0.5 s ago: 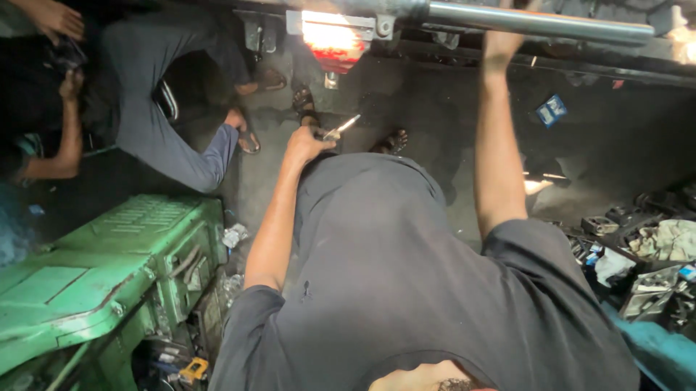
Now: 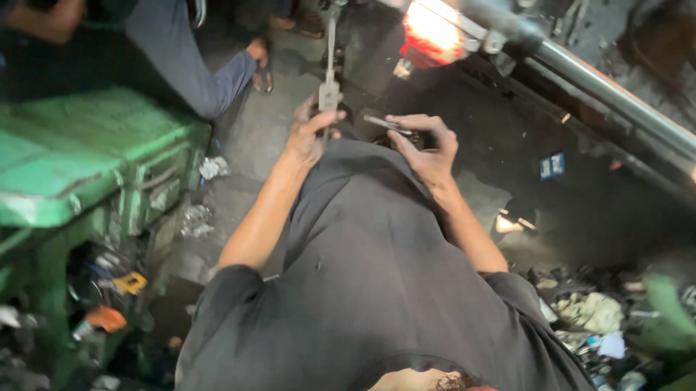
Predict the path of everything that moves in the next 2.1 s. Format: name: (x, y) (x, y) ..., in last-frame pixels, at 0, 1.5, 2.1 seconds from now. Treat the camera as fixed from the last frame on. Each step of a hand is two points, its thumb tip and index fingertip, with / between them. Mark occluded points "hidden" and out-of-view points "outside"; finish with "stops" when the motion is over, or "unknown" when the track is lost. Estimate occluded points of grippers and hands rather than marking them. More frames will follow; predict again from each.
flat steel vernier caliper: (329, 85) outside outside
small dark metal plier-like tool: (391, 126) outside (471, 0)
left hand: (332, 114)/(333, 92) outside outside
right hand: (392, 132)/(405, 122) outside (453, 7)/(489, 14)

